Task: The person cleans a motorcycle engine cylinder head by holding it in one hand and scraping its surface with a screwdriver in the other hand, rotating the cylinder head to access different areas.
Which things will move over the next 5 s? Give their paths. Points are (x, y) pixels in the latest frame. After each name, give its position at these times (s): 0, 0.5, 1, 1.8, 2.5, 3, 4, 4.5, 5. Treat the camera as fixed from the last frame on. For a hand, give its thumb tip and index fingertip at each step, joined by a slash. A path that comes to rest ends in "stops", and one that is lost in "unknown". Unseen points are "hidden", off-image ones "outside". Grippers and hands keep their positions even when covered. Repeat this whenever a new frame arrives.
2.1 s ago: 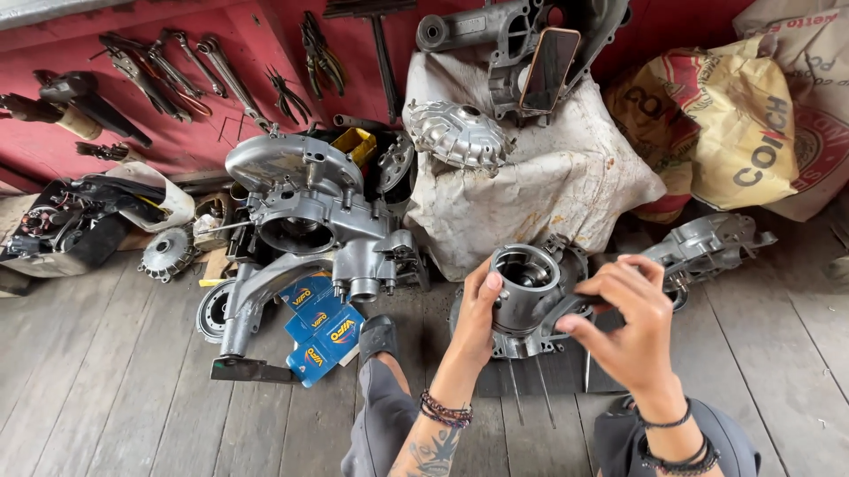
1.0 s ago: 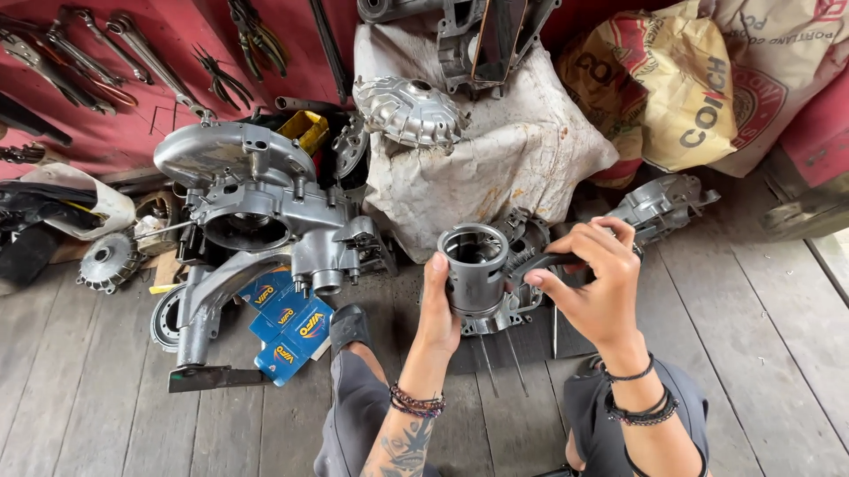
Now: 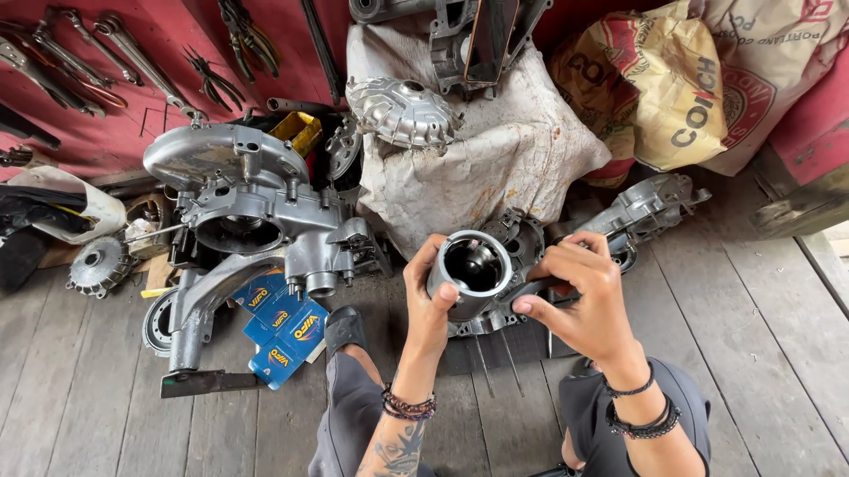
hollow gray metal cylinder: (471, 274) (472, 270) (478, 274) (464, 269) (457, 267) (455, 262) (443, 266) stops
dark flat scraping tool: (531, 290) (539, 268) (543, 281) (555, 254) (513, 294) (522, 279) (508, 304) (508, 284) (498, 296)
left hand: (462, 289)/(473, 261) (459, 271)/(469, 255) (478, 286)/(480, 258) (440, 274)/(463, 256) (438, 256)/(441, 228) (440, 259)/(429, 237) (430, 275)/(444, 235) (435, 280)/(441, 234) (439, 282)/(447, 236)
right hand: (501, 308)/(530, 287) (511, 283)/(542, 269) (516, 295)/(538, 283) (547, 253)/(545, 243) (496, 290)/(501, 292) (513, 272)/(518, 280) (484, 297)/(495, 308) (498, 286)/(504, 282) (494, 305)/(502, 303)

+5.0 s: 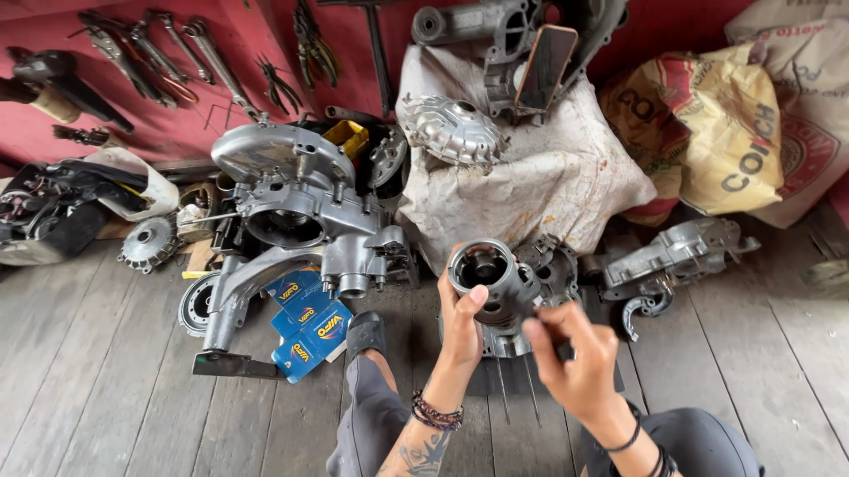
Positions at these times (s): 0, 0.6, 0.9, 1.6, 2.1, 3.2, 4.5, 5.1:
hollow gray metal cylinder: (488, 281) (489, 279) (490, 280) (493, 278) (493, 283) (496, 283) (505, 285) (506, 286)
dark flat scraping tool: (536, 315) (546, 301) (541, 303) (542, 325) (538, 350) (544, 354) (559, 357) (558, 356)
left hand: (482, 293)/(491, 251) (484, 288)/(495, 253) (481, 288)/(486, 249) (485, 288)/(487, 246) (489, 295)/(493, 253) (499, 296)/(496, 253) (514, 306)/(508, 256) (513, 306)/(507, 257)
right hand: (531, 323)/(540, 322) (542, 308)/(552, 307) (539, 312)/(547, 313) (534, 318)/(543, 321) (525, 331)/(534, 337) (531, 326)/(546, 337) (546, 326)/(559, 337) (545, 329)/(558, 338)

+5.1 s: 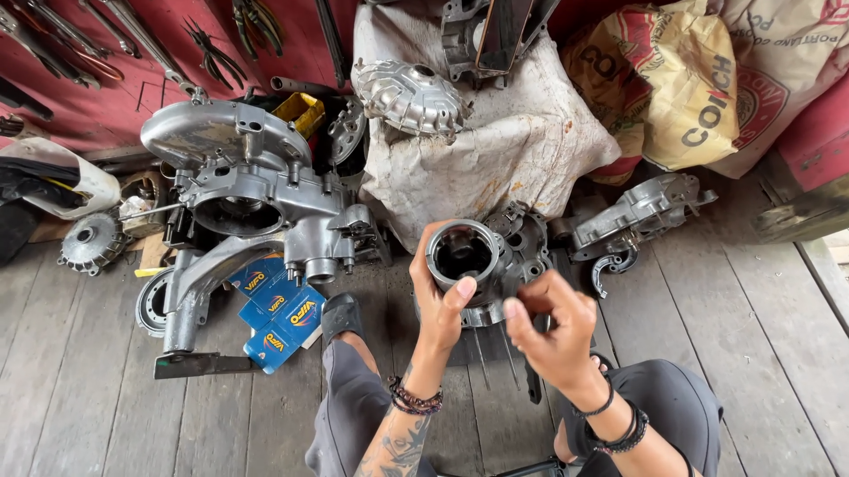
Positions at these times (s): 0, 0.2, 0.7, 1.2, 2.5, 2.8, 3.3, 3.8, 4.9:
dark flat scraping tool: (523, 329) (522, 333) (526, 331) (515, 330) (512, 327) (514, 328) (521, 320) (509, 323) (526, 312)
left hand: (473, 283)/(466, 230) (472, 285)/(469, 232) (473, 286)/(472, 232) (456, 282)/(461, 227) (444, 277)/(449, 224) (464, 280)/(455, 229) (472, 273)/(457, 225) (465, 271)/(450, 218) (456, 267)/(455, 220)
right hand: (509, 302)/(522, 310) (503, 315)/(517, 318) (518, 288)/(518, 310) (492, 310)/(502, 318) (486, 310)/(496, 316) (494, 307)/(502, 315) (508, 288)/(513, 294) (482, 312)/(494, 315) (506, 293)/(514, 297)

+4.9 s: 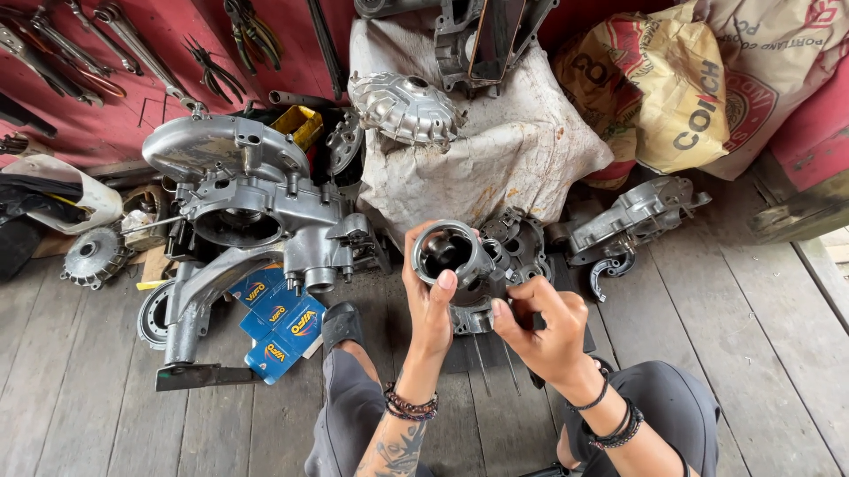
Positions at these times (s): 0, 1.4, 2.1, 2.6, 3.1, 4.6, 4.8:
left hand: (450, 272)/(449, 227) (479, 278)/(457, 224) (458, 274)/(460, 223) (460, 274)/(462, 223) (451, 273)/(462, 225) (461, 290)/(448, 219) (458, 286)/(449, 232)

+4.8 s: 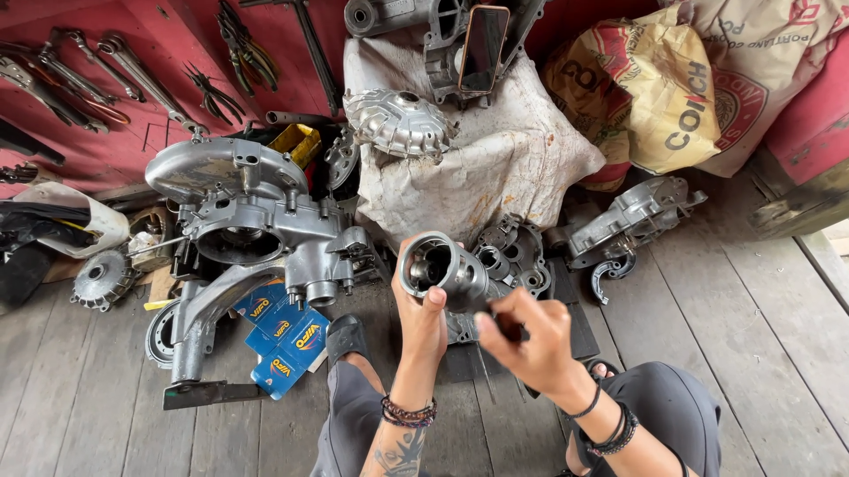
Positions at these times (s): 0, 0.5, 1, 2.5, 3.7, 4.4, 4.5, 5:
hollow gray metal cylinder: (443, 272) (447, 272) (452, 264) (450, 274) (453, 270) (455, 269) (457, 266) (462, 268)
left hand: (444, 293)/(437, 241) (433, 283)/(442, 241) (424, 272)/(438, 222) (453, 287)/(447, 236) (446, 285)/(442, 240) (445, 280)/(448, 239) (435, 272)/(449, 234) (444, 277)/(454, 238)

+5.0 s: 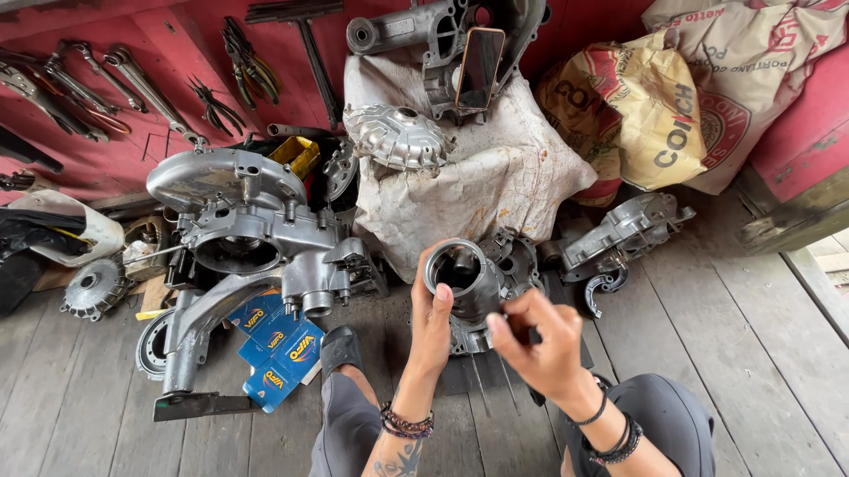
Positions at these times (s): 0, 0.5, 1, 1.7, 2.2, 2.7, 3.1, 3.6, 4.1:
hollow gray metal cylinder: (463, 277) (465, 275) (461, 275) (451, 272) (449, 272) (444, 274) (443, 278) (439, 292) (441, 299)
dark flat scraping tool: (516, 325) (520, 324) (512, 328) (502, 329) (496, 328) (506, 310) (506, 321) (501, 333) (518, 321)
left hand: (447, 285)/(456, 248) (452, 285)/(455, 245) (450, 286)/(450, 249) (438, 283)/(446, 248) (430, 287)/(439, 247) (399, 271)/(439, 233) (405, 275)/(440, 244) (395, 284)/(451, 259) (396, 291)/(456, 271)
right hand: (494, 317)/(507, 321) (496, 314)/(510, 316) (487, 317)/(503, 319) (483, 319)/(496, 320) (476, 323)/(490, 325) (484, 313)/(497, 310) (483, 318)/(495, 319) (479, 337)/(496, 339) (494, 319)/(506, 322)

